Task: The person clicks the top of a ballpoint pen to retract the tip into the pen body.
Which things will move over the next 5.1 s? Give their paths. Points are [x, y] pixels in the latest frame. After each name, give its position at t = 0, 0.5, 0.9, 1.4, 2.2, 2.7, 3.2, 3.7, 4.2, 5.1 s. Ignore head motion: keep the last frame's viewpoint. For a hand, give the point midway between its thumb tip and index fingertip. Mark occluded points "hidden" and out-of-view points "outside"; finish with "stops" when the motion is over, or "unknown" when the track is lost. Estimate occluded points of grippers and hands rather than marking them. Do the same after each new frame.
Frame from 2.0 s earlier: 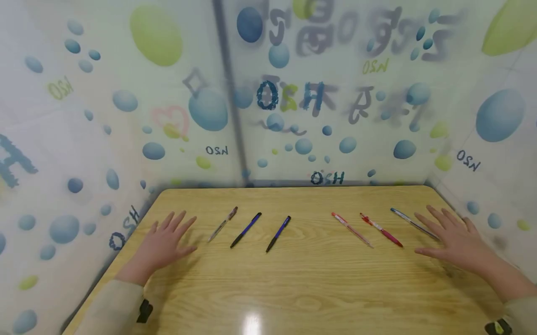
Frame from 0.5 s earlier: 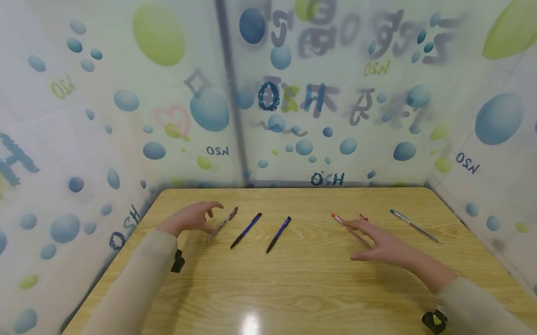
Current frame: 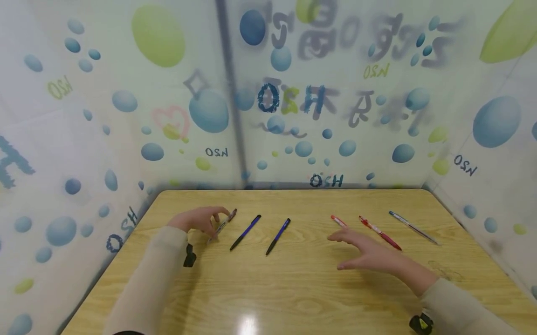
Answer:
clear ballpoint pen with dark red top: [222, 226] [222, 225] [222, 226] [222, 230] [241, 208] [259, 209] [277, 208] [288, 211] [295, 214] [298, 217]
left hand: [221, 228] [222, 231] [221, 230] [220, 231] [237, 212] [255, 211] [271, 214] [279, 222] [288, 225] [295, 229]
right hand: [328, 252] [321, 261] [312, 260] [299, 249] [288, 227] [289, 214] [294, 204] [295, 198] stops

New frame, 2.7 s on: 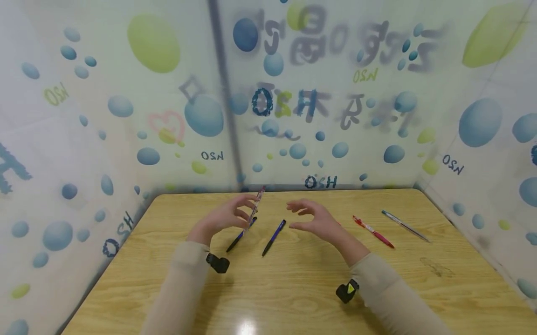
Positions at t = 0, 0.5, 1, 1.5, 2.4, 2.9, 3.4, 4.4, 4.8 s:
clear ballpoint pen with dark red top: [254, 210] [272, 209] [282, 211] [289, 214] [292, 216] [293, 217] [291, 217] [292, 214] [293, 212]
left hand: [251, 212] [266, 215] [274, 222] [283, 225] [290, 229] [289, 228] [287, 226] [287, 227] [285, 222]
right hand: [283, 214] [288, 204] [289, 198] [290, 194] [289, 197] [289, 198] [288, 199] [291, 197] [294, 195]

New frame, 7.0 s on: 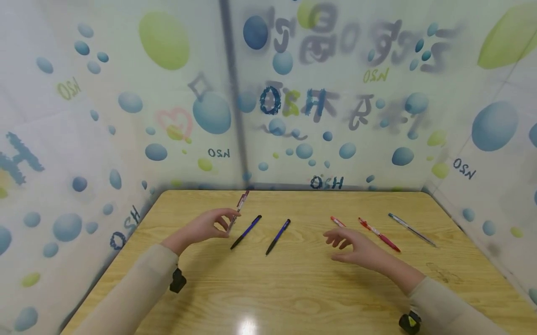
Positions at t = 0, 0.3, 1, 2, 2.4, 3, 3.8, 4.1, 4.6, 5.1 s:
clear ballpoint pen with dark red top: [237, 212] [226, 218] [218, 225] [217, 230] stops
left hand: [231, 227] [221, 229] [211, 234] [211, 237] [211, 231] [227, 227] [245, 236] [245, 239] [245, 240] [250, 237]
right hand: [323, 246] [327, 252] [334, 258] [334, 258] [329, 250] [314, 244] [304, 244] [302, 245] [299, 245] [295, 239]

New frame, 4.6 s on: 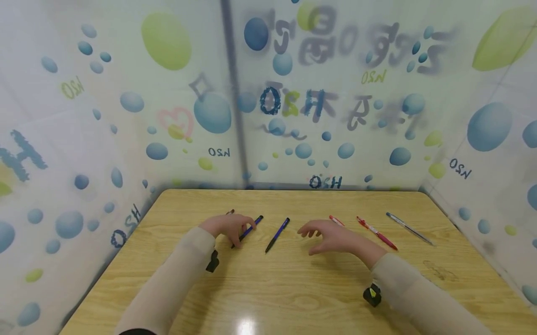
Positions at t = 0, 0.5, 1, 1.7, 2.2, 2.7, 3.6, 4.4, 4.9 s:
blue and black ballpoint pen: [248, 232] [255, 230] [261, 222] [276, 212] [287, 202] [295, 198] [305, 204] [304, 208] [302, 207]
left hand: [244, 239] [250, 236] [257, 228] [267, 220] [278, 215] [287, 215] [302, 222] stops
right hand: [298, 243] [294, 237] [290, 226] [297, 207] [299, 197] [302, 185] stops

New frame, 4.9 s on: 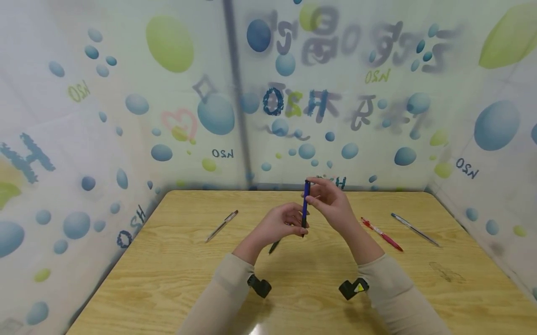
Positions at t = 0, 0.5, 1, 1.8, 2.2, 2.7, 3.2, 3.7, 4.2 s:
blue and black ballpoint pen: [305, 207] [304, 210] [304, 211] [301, 209] [298, 212] [283, 212] [267, 219] [256, 228] [249, 227]
left hand: [303, 222] [303, 225] [302, 225] [298, 225] [291, 228] [276, 226] [262, 228] [250, 237] [243, 238]
right hand: [302, 188] [302, 191] [302, 192] [300, 190] [303, 195] [307, 207] [316, 221] [322, 234] [330, 246]

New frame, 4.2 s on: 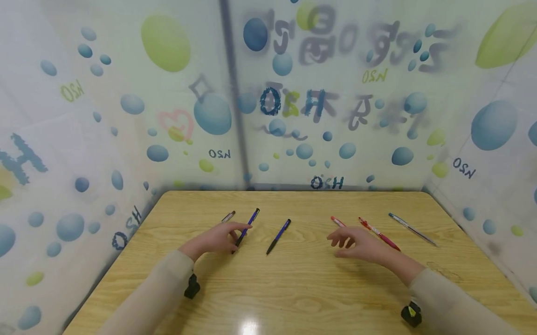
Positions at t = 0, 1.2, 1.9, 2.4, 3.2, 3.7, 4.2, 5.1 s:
left hand: [240, 239] [238, 240] [239, 240] [253, 230] [276, 235] [279, 241] [278, 245] [285, 236]
right hand: [327, 247] [337, 253] [335, 242] [324, 234] [310, 233] [306, 236] [305, 235] [304, 219]

